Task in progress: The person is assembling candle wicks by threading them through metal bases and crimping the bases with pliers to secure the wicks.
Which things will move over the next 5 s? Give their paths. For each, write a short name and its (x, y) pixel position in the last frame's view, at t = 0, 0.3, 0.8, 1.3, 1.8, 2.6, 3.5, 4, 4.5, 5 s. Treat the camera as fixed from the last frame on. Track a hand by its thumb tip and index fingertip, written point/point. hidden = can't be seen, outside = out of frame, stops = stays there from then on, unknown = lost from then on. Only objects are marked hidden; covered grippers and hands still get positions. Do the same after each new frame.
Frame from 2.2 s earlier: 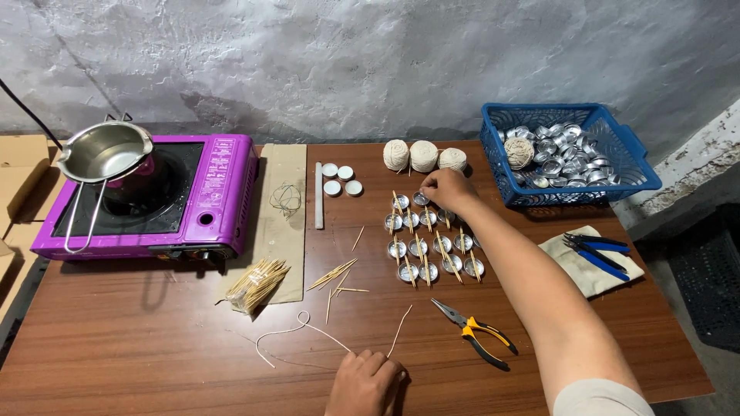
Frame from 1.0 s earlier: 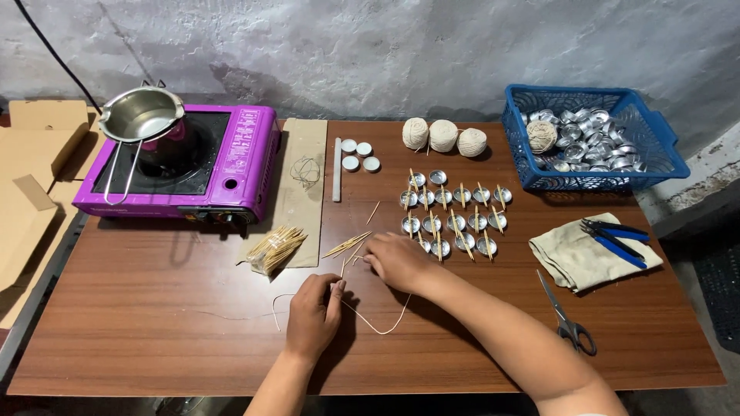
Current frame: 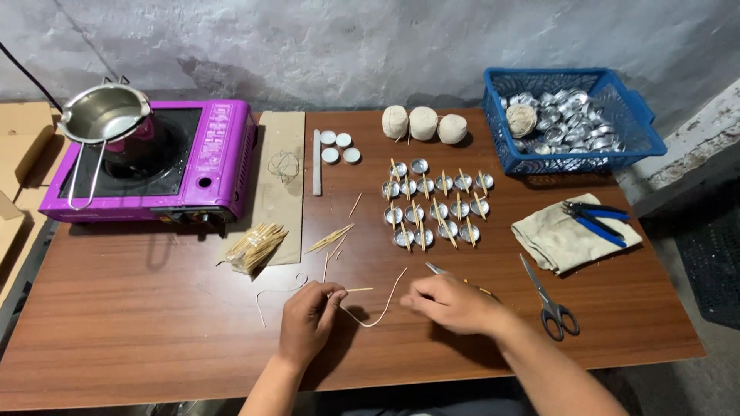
white wick string: (343, 307) (348, 314) (333, 299) (349, 309) (349, 309) (349, 309) (348, 306) (351, 310) (353, 304) (316, 276)
pair of wooden toothpicks: (354, 290) (351, 295) (361, 265) (369, 263) (384, 246) (386, 252) (364, 261) (367, 263) (371, 263) (385, 281)
left hand: (342, 294)/(341, 294) (346, 297)/(345, 294) (326, 279)/(316, 279) (338, 268)/(337, 267) (373, 251)/(378, 264) (365, 254)/(372, 248) (364, 256)/(368, 261) (370, 258)/(370, 264) (365, 255)/(369, 257) (386, 288)/(391, 288)
right hand: (401, 301)/(432, 310) (358, 299)/(355, 295) (365, 275)/(361, 271) (370, 265)/(366, 264) (377, 252)/(371, 251) (387, 254)/(383, 251) (404, 267)/(394, 263) (401, 281)/(404, 282) (390, 275)/(383, 269) (396, 260)/(389, 257)

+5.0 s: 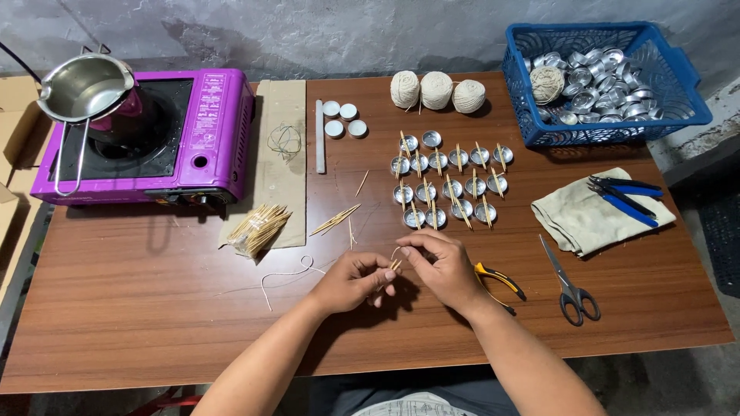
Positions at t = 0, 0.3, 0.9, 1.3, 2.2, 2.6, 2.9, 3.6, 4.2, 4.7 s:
pair of wooden toothpicks: (393, 268) (388, 257) (386, 252) (389, 254) (393, 252) (392, 251) (390, 250) (394, 253) stops
left hand: (394, 275)/(399, 274) (391, 262)/(397, 261) (389, 260)/(382, 253) (389, 258)/(385, 256) (389, 259)/(392, 257) (387, 258)/(391, 259) (385, 255)/(391, 259) (388, 261)/(393, 264) stops
right hand: (404, 247)/(397, 244) (399, 249)/(393, 244) (396, 261)/(398, 247) (393, 263)/(387, 246) (389, 259)/(387, 261) (392, 255)/(391, 262) (399, 259)/(386, 248) (397, 257)/(393, 257) (398, 260)/(394, 260) (396, 257)/(388, 249)

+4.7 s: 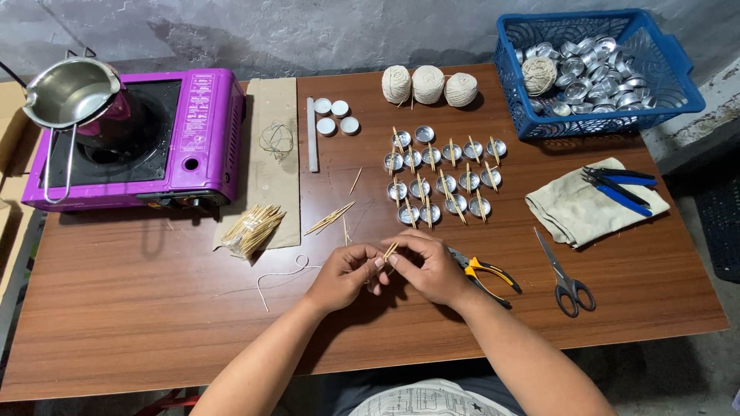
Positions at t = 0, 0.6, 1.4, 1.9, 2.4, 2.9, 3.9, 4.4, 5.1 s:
black-handled scissors: (564, 278) (564, 278) (564, 278) (564, 278) (564, 278) (564, 278) (564, 278) (564, 291) (429, 327)
left hand: (384, 259)/(389, 263) (389, 263)/(393, 262) (384, 261)/(386, 263) (387, 262)/(391, 261) (390, 266)/(393, 266) (390, 269)/(393, 270) (383, 265)/(387, 270) (382, 266)/(387, 271) (380, 271)/(381, 276)
right hand: (391, 255)/(382, 246) (385, 250)/(380, 254) (385, 249)/(379, 252) (381, 251)/(373, 251) (385, 254)/(378, 252) (389, 259)/(379, 257) (572, 285)/(574, 262) (577, 313)/(577, 278) (440, 350)/(410, 336)

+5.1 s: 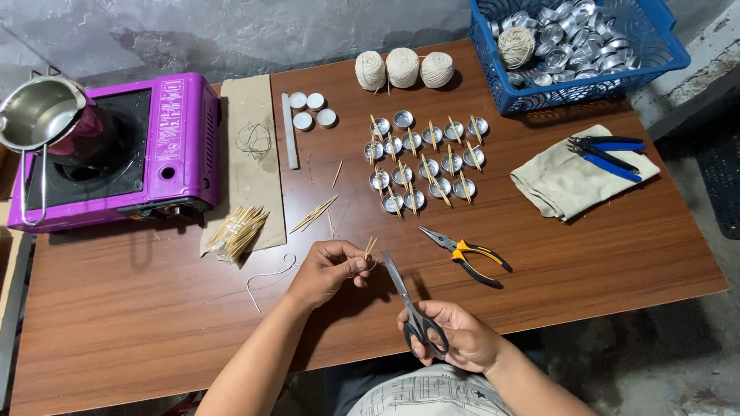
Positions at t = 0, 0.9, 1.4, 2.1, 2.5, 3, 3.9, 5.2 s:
white wick string: (289, 267) (301, 262) (303, 261) (305, 261) (305, 261) (280, 269) (294, 262) (294, 262)
pair of wooden toothpicks: (368, 250) (372, 260) (373, 264) (372, 265) (370, 262) (377, 251) (397, 271) (398, 267)
black-handled scissors: (413, 313) (410, 320) (409, 320) (409, 318) (410, 317) (534, 244) stops
left hand: (366, 262)/(367, 266) (368, 271)/(371, 275) (369, 274)/(372, 278) (369, 276)/(371, 280) (368, 272)/(369, 276) (375, 261)/(377, 261) (388, 282)/(391, 276) (392, 269)/(389, 266)
right hand: (430, 335)/(400, 323) (432, 343)/(399, 336) (431, 343)/(398, 336) (425, 341)/(399, 332) (419, 341)/(399, 331) (540, 268)/(538, 249) (402, 274)/(394, 268) (406, 266)/(402, 261)

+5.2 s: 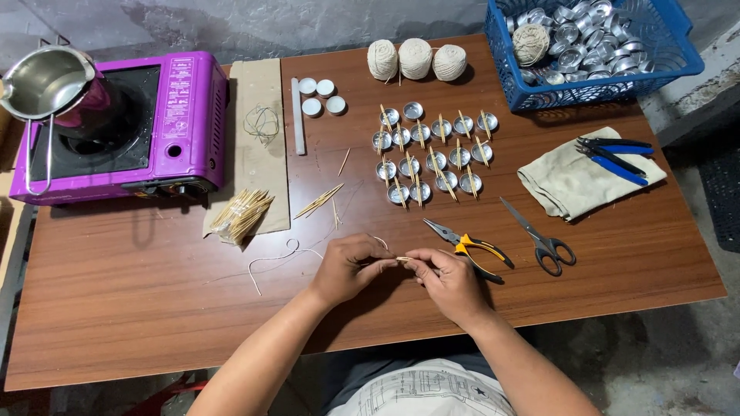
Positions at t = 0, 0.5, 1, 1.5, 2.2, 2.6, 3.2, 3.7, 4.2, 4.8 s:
thin wire piece: (347, 208) (347, 208) (344, 209) (388, 268) (310, 276) (394, 242) (397, 249) (400, 262) (418, 264) (406, 264)
left hand: (396, 262)/(394, 258) (397, 266)/(394, 260) (343, 208)/(341, 203) (387, 256)/(393, 249) (385, 253)/(395, 250) (401, 257)/(395, 275) (393, 256)/(383, 278) (399, 267)/(386, 288) (389, 259)/(382, 276) (394, 261)/(387, 277)
right hand: (411, 259)/(406, 254) (409, 258)/(402, 260) (409, 259)/(404, 261) (424, 252)/(419, 255) (416, 252)/(412, 255) (412, 256)/(407, 257) (407, 260)/(402, 258) (420, 252)/(407, 245) (436, 252)/(429, 247) (407, 263)/(403, 260)

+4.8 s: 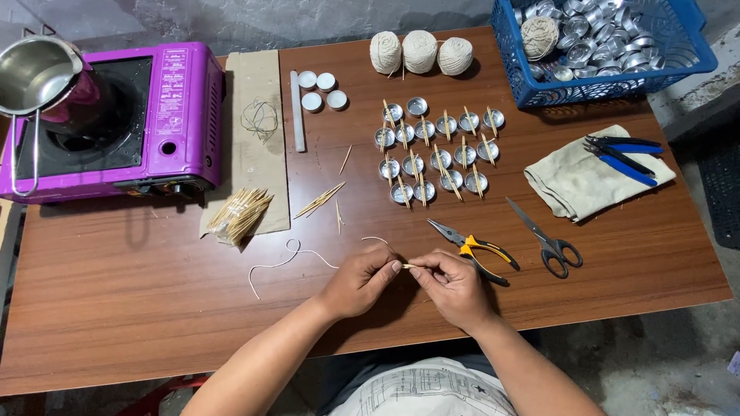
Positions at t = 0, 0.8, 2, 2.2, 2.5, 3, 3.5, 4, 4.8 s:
pair of wooden toothpicks: (408, 266) (407, 265) (406, 265) (405, 268) (404, 267) (404, 257) (406, 252) (405, 249) (408, 261)
thin wire piece: (410, 268) (409, 268) (411, 271) (422, 320) (425, 323) (427, 323) (423, 323) (414, 268) (401, 341)
left hand: (398, 264)/(390, 280) (400, 267)/(399, 266) (402, 271)/(405, 268) (398, 270)/(400, 276) (401, 270)/(402, 271) (396, 261)/(397, 261) (390, 261)/(394, 259) (389, 259)/(394, 259) (397, 267)/(399, 263)
right hand: (411, 266)/(408, 264) (412, 264)/(408, 265) (416, 259)/(412, 268) (414, 261)/(409, 270) (413, 261)/(410, 269) (433, 263)/(419, 245) (426, 263)/(421, 250) (426, 263)/(423, 251) (420, 267)/(415, 255)

